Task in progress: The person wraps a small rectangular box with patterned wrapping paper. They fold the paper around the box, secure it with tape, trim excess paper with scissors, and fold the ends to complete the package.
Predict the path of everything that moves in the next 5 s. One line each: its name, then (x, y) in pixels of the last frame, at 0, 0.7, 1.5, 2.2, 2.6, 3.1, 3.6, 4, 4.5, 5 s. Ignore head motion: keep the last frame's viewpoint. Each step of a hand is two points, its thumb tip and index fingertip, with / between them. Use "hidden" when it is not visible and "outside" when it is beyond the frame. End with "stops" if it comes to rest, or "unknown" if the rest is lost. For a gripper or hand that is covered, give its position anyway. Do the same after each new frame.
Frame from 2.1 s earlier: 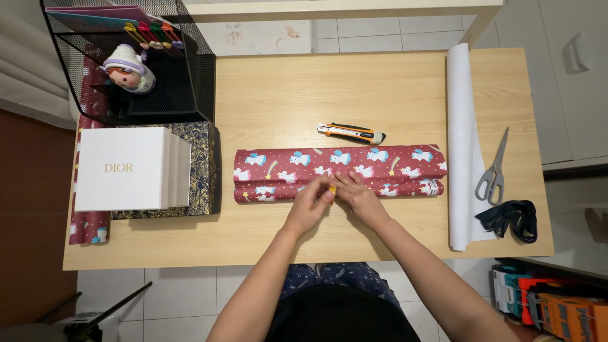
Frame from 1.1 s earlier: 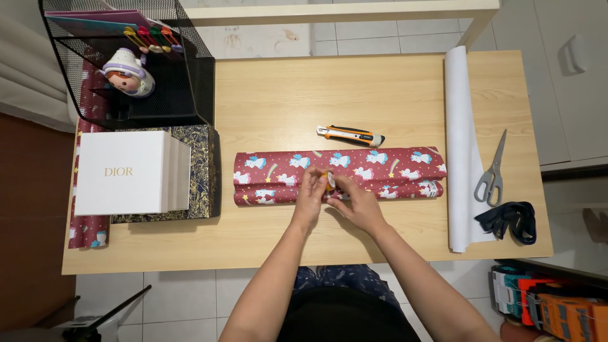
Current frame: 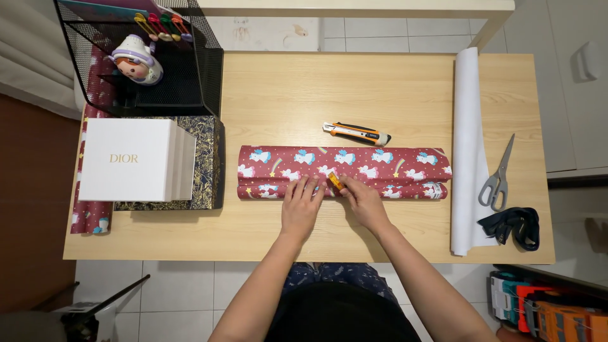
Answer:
left hand: (315, 200)/(322, 183) (315, 195)/(313, 182) (319, 189)/(316, 184) (313, 188)/(312, 179) (312, 188)/(311, 178) (314, 187)/(312, 181) (315, 187)/(312, 180) (312, 189)/(301, 171) (312, 190)/(320, 179) (310, 193)/(318, 180)
right hand: (342, 189)/(341, 176) (344, 194)/(338, 184) (336, 201)/(336, 186) (339, 191)/(339, 181) (336, 193)/(338, 181) (336, 193)/(339, 181) (336, 192)/(339, 181) (336, 192)/(339, 180) (336, 192)/(338, 181) (341, 192)/(335, 182)

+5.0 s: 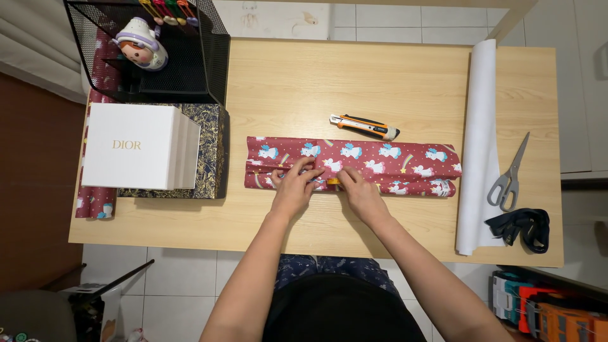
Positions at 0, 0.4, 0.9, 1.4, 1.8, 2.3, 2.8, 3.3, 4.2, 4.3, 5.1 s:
right hand: (347, 186)/(341, 176) (347, 185)/(340, 176) (328, 191)/(339, 182) (325, 194)/(332, 180) (323, 197)/(331, 179) (330, 200)/(338, 187) (333, 177)/(335, 180) (325, 176)/(340, 185) (320, 174)/(346, 182) (320, 174)/(346, 183) (325, 179)/(348, 180)

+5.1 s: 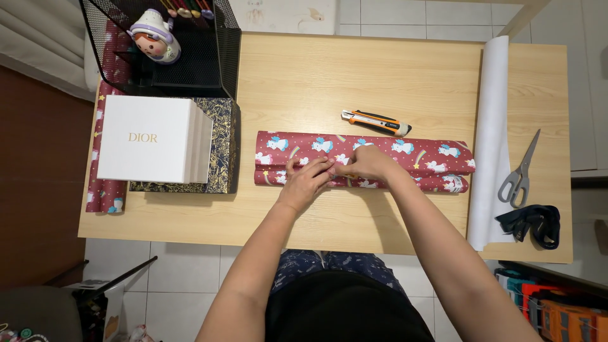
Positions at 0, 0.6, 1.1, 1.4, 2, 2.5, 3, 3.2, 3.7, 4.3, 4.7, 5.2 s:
small yellow tape roll: hidden (351, 178) (352, 181) (353, 179) (356, 176) (360, 175) (364, 173) (363, 175) (367, 175) stops
left hand: (332, 184)/(330, 176) (333, 185)/(329, 178) (342, 190)/(336, 175) (340, 186)/(349, 160) (341, 183)/(351, 162) (341, 183)/(353, 162) (341, 183)/(354, 162) (342, 183)/(354, 161) (342, 182)/(355, 160) (342, 182)/(352, 159) (335, 186)/(342, 174) (342, 193)/(345, 169)
right hand: (335, 173)/(356, 175) (338, 175)/(357, 175) (344, 179)/(363, 176) (344, 177)/(365, 178) (353, 169)/(364, 182) (353, 173)/(363, 181) (353, 173)/(369, 177) (349, 177)/(372, 172) (354, 174)/(377, 166) stops

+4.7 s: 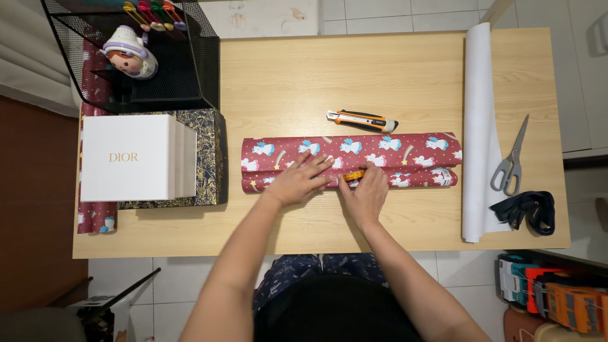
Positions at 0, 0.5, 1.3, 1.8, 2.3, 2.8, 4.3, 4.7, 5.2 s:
small yellow tape roll: (353, 176) (355, 174) (355, 172) (354, 183) (354, 183) (354, 183) (366, 178) (385, 172) (392, 171)
left hand: (323, 190)/(330, 178) (331, 197)/(333, 173) (337, 197)/(337, 178) (335, 188)/(337, 179) (338, 186)/(344, 171) (335, 179)/(353, 166) (334, 175)/(371, 168) stops
right hand: (340, 176)/(364, 166) (340, 175)/(364, 166) (342, 176)/(364, 163) (371, 187)/(375, 174) (367, 180)/(364, 168) (371, 179)/(375, 177) (357, 179)/(370, 177) (369, 171)/(384, 170) (377, 172)/(397, 175)

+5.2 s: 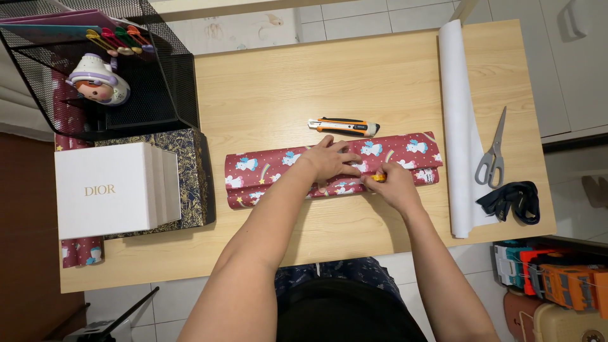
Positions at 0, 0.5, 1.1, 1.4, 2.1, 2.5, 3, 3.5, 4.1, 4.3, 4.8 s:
small yellow tape roll: (378, 178) (375, 179) (375, 180) (373, 181) (365, 174) stops
grey scissors: (493, 153) (493, 153) (493, 153) (493, 153) (493, 153) (493, 153) (493, 153) (493, 153) (494, 157) (494, 158) (541, 138)
left hand: (320, 189)/(360, 175) (320, 189)/(360, 175) (319, 189)/(364, 174) (317, 194)/(369, 160) (320, 197)/(363, 152) (323, 206)/(333, 190) (320, 217)/(326, 191) (318, 221)/(328, 194) (322, 220)/(326, 194) (331, 212)/(333, 192) (343, 208)/(356, 184)
right hand: (363, 180)/(383, 181) (363, 181)/(379, 180) (361, 183)/(383, 171) (353, 187)/(381, 170) (358, 208)/(355, 183) (357, 210)/(358, 184) (353, 207)/(348, 184) (413, 125)/(417, 115) (480, 175)/(491, 179) (483, 179)/(493, 181) (522, 160)/(526, 161)

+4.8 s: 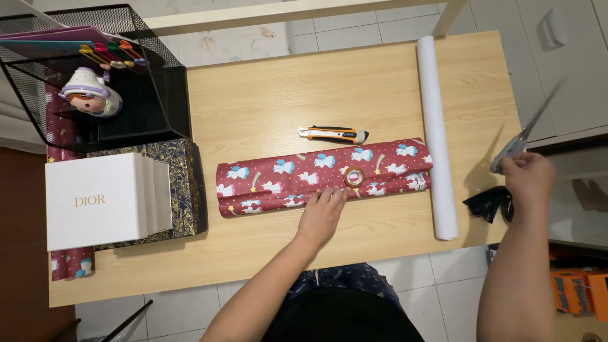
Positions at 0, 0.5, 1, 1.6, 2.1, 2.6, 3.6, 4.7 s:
small yellow tape roll: (354, 177) (353, 175) (356, 176) (358, 176) (360, 177) (360, 175) (361, 170) (307, 249)
grey scissors: (521, 139) (400, 230) (370, 231) (372, 231) (371, 233) (372, 235) (410, 239) (472, 162)
left hand: (333, 212)/(345, 188) (335, 190)/(337, 183) (344, 171)/(344, 166) (362, 172)/(348, 162) (364, 174)/(354, 159) (363, 173)/(353, 158) (358, 165)/(351, 152) (300, 244)/(298, 244)
right hand: (504, 161)/(508, 162) (395, 245)/(395, 235) (375, 259)/(389, 262) (374, 254)/(387, 261) (375, 257)/(386, 259) (376, 258)/(388, 264) (409, 257)/(419, 253) (356, 210)/(348, 194)

